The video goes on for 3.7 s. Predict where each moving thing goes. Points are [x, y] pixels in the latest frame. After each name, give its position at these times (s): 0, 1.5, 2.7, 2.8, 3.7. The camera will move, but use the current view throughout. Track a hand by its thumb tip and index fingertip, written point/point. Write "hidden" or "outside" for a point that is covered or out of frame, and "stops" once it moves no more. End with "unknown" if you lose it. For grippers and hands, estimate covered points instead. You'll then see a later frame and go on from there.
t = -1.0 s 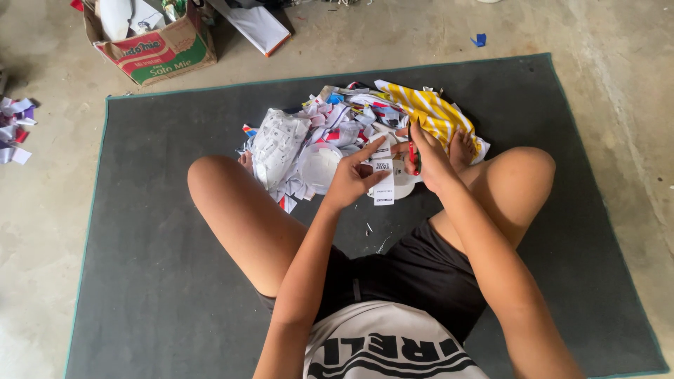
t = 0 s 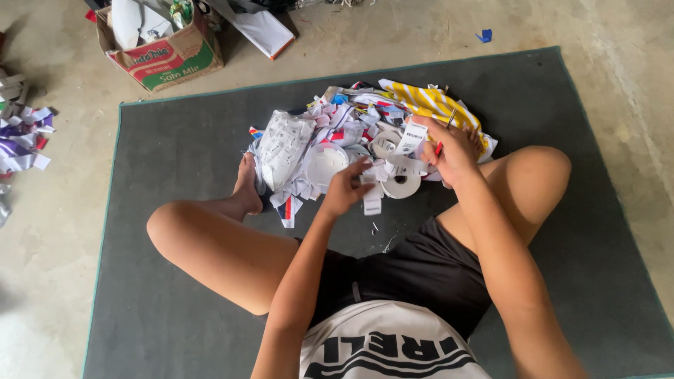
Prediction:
red-handled scissors: [442, 139] [417, 165] [422, 145] [420, 148] hidden
white printed label strip: [411, 142] [390, 156] [374, 175] stops
left hand: [373, 188]/[369, 159] [377, 170]/[369, 138] [374, 171]/[372, 144] [374, 171]/[373, 144] [386, 178]/[381, 147]
right hand: [429, 120]/[416, 117] [402, 143]/[389, 140] [401, 145]/[401, 137] [399, 151]/[403, 146] [400, 150]/[414, 170]

